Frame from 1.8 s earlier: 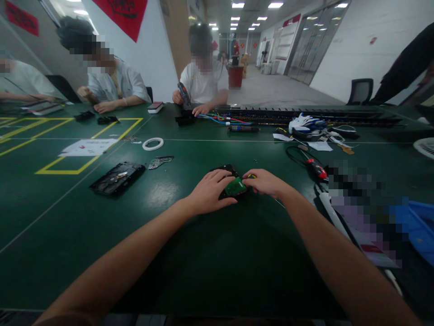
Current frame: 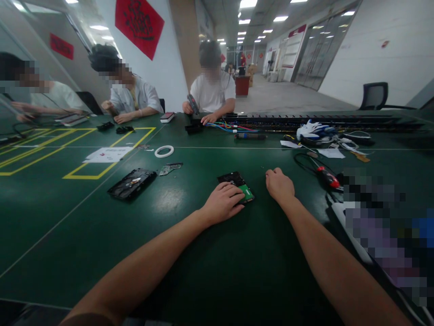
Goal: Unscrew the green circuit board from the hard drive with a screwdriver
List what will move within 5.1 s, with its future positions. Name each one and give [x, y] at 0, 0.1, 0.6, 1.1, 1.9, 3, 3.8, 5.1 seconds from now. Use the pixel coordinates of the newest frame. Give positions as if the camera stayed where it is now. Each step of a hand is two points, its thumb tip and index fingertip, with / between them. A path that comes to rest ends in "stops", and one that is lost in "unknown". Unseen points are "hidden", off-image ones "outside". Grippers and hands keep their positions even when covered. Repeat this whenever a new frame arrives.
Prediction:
right hand: [266, 174]/[266, 175] [266, 174]/[266, 176] [266, 175]/[267, 176] [266, 176]/[268, 177] [263, 178]/[263, 180] [240, 185]/[240, 186] [240, 184]/[240, 186] [254, 172]/[253, 164]

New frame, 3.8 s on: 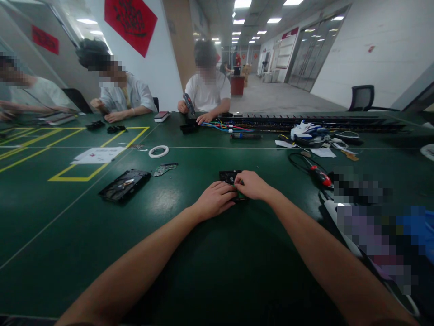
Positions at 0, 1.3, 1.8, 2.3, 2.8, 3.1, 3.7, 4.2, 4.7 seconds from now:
yellow and black screwdriver: hidden [257, 170] [262, 170] [265, 168] [274, 164] [258, 164] [257, 170] stops
right hand: [237, 184]/[237, 186] [251, 172]/[250, 164] [258, 170]/[261, 165] [263, 169]/[264, 161] [265, 162]/[278, 150] [248, 170]/[265, 151] [248, 177]/[262, 158] stops

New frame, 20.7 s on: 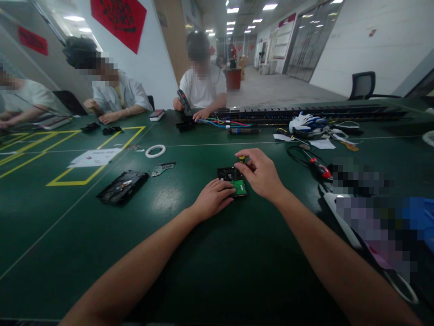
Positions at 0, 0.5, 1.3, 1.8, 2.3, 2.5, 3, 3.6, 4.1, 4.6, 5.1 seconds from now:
yellow and black screwdriver: [241, 162] [241, 160] [240, 162] [238, 163] [237, 163] [237, 163] [237, 168] [236, 168] [237, 168] [238, 168] [233, 167]
right hand: [239, 163]/[236, 156] [240, 162]/[240, 155] [243, 164]/[234, 156] [241, 162]/[235, 155] [238, 161]/[236, 155] [237, 159]/[237, 156] [235, 160]/[232, 158] [239, 158]/[234, 159] [238, 158]/[234, 161] [238, 159]/[237, 162] [231, 159]/[224, 162]

